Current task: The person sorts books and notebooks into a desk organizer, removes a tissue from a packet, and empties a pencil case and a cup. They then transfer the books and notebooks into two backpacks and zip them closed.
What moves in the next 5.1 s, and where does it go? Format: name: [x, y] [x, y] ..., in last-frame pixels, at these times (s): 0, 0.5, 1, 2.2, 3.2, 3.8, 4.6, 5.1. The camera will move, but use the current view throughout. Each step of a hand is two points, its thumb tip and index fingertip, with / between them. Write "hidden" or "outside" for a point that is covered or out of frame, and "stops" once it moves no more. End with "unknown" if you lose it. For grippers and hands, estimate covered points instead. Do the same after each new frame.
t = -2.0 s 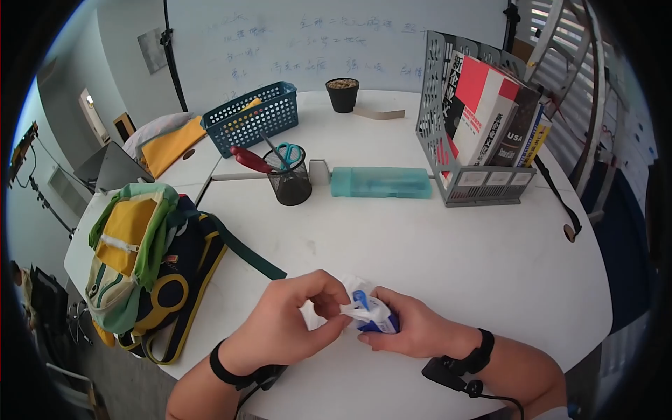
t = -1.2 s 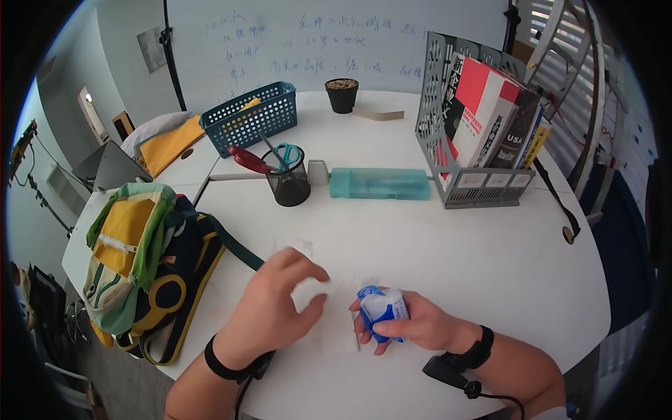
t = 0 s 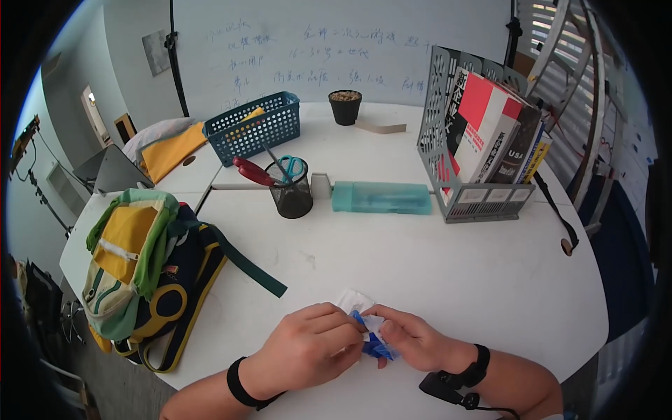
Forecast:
blue tissue packet: [374, 338] [375, 320] [373, 327] [368, 270] [368, 270] [380, 250] [364, 311] [372, 336]
folded white tissue: hidden [356, 317] [365, 315] [340, 340] [374, 328] [336, 349] stops
stack of white tissues: [354, 300] [354, 300] [354, 300] [354, 300] [366, 351] [350, 315] stops
left hand: [352, 343]/[357, 341] [351, 332]/[350, 316] [350, 332]/[354, 321] [337, 338]/[326, 309] [359, 351]/[364, 308] [337, 332]/[330, 297] [339, 337]/[351, 334] [341, 360]/[355, 354]
right hand: [382, 321]/[353, 321] [372, 324]/[354, 315] [376, 318]/[360, 314] [384, 316]/[384, 285] [376, 333]/[362, 321] [379, 265]/[397, 242] [376, 335]/[364, 291] [364, 361]/[354, 332]

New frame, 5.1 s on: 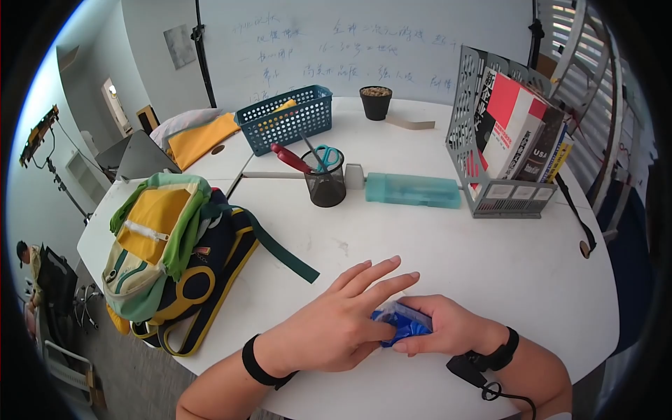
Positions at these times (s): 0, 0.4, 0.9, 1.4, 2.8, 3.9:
blue tissue packet: [403, 322] [400, 322] [393, 329] [409, 302] [403, 324] [383, 281]
left hand: [373, 344]/[388, 338] [374, 324]/[394, 277] [364, 329]/[382, 309] [388, 327]/[392, 307] [385, 347]/[379, 343] [389, 318]/[370, 318]
right hand: [396, 345]/[386, 317] [396, 343]/[383, 309] [382, 358]/[377, 314] [394, 325]/[397, 284] [399, 349]/[381, 315] [416, 301]/[421, 291]

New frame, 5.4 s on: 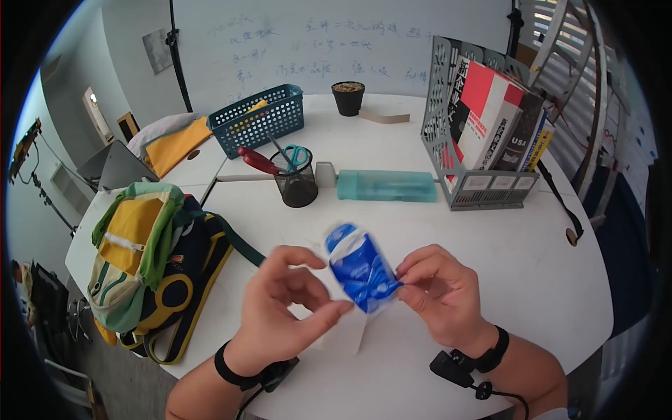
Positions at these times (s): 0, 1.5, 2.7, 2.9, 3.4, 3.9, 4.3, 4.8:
blue tissue packet: [361, 270] [368, 264] [392, 300] [391, 305] [390, 309] [390, 299] [389, 299] [390, 283]
left hand: [345, 303]/[325, 285] [353, 317]/[349, 311] [340, 327]/[355, 322] [352, 324]/[356, 315] [347, 326]/[352, 321] [351, 318]/[341, 299] [353, 321]/[348, 320] [356, 323]/[345, 314]
right hand: [398, 292]/[401, 283] [395, 301]/[403, 291] [397, 287]/[398, 279] [396, 290]/[397, 279] [396, 293]/[391, 285] [407, 271]/[406, 264] [399, 280]/[394, 267] [401, 277]/[394, 271]

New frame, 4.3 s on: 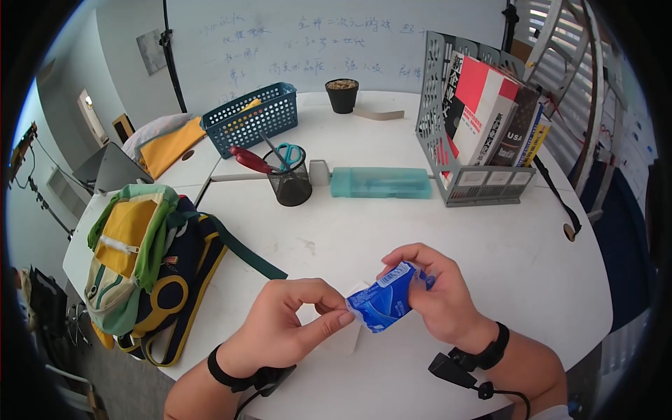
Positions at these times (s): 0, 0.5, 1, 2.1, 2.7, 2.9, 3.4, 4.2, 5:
blue tissue packet: [384, 298] [385, 281] [383, 281] [377, 304] [369, 323] [368, 322] [395, 290] [374, 323] [375, 319]
folded white tissue: [340, 338] [340, 338] [340, 338] hidden hidden hidden [339, 326] [337, 302] [331, 320]
left hand: [348, 321]/[343, 320] [351, 323]/[339, 313] [337, 309]/[338, 307] [356, 317]/[334, 273] [357, 324]/[344, 273] [347, 322]/[337, 277] [334, 339]/[336, 303] [324, 313]/[308, 288] [310, 330]/[321, 320]
right hand: [394, 279]/[388, 265] [396, 275]/[389, 270] [390, 295]/[380, 268] [362, 325]/[360, 294] [361, 339]/[354, 286] [355, 353]/[346, 292] [387, 310]/[363, 282] [361, 349]/[347, 312] [363, 337]/[357, 308]

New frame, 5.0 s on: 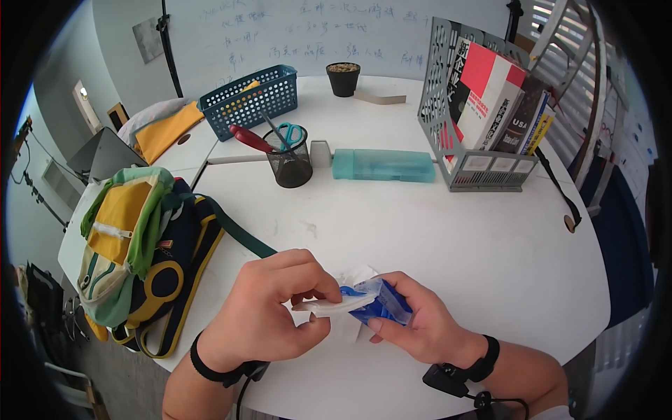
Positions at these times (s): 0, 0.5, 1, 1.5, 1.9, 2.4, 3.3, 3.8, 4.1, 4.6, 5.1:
blue tissue packet: [382, 303] [383, 307] [379, 321] [380, 331] [382, 323] [382, 328] [383, 332] [375, 319] [372, 318] [423, 273] [407, 296]
folded white tissue: [338, 304] [343, 299] [366, 311] hidden hidden hidden hidden hidden hidden hidden hidden
folded white tissue: hidden [332, 298] [332, 298] [332, 298] [332, 298] [332, 298] [332, 298] [332, 298] [332, 298] [344, 306] [333, 307]
left hand: [316, 316]/[329, 304] [334, 307]/[330, 294] [340, 311]/[350, 306] [365, 328]/[385, 309] [359, 317]/[349, 310] [353, 326]/[373, 299] [358, 322]/[359, 293] [382, 372]/[375, 355] [377, 364]/[375, 349] [347, 317]/[347, 293] [318, 319]/[322, 304]
right hand: [370, 323]/[363, 292] [370, 325]/[367, 279] [362, 344]/[350, 310] [364, 361]/[347, 327] [366, 334]/[351, 315] [372, 361]/[346, 333] [381, 365]/[344, 323] [389, 315]/[350, 299] [377, 332]/[355, 304] [437, 279]/[387, 255] [406, 326]/[363, 277]

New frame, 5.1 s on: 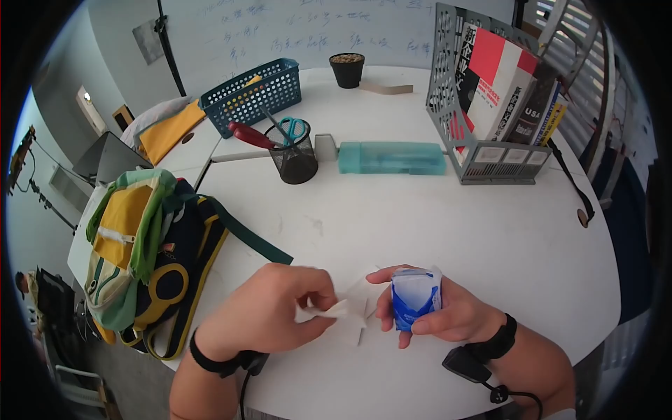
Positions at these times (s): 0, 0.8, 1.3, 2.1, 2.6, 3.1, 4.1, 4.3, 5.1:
blue tissue packet: [416, 300] [387, 312] [376, 308] [381, 309] [384, 311] [387, 321] [391, 321] [388, 321] [404, 312]
folded white tissue: [338, 311] [347, 296] [339, 296] [347, 296] [360, 301] hidden hidden hidden hidden
left hand: [322, 323]/[326, 308] [337, 311]/[318, 299] [345, 303]/[324, 297] [343, 303]/[320, 279] [345, 305]/[336, 294] [364, 319]/[372, 276] [350, 338]/[366, 322] [358, 344]/[375, 331] [339, 333]/[348, 294]
right hand: [414, 333]/[370, 278] [378, 347]/[356, 299] [373, 338]/[355, 296] [372, 338]/[353, 296] [377, 343]/[354, 305] [374, 349]/[352, 309] [387, 317]/[360, 308] [380, 339]/[352, 301] [395, 333]/[364, 287]

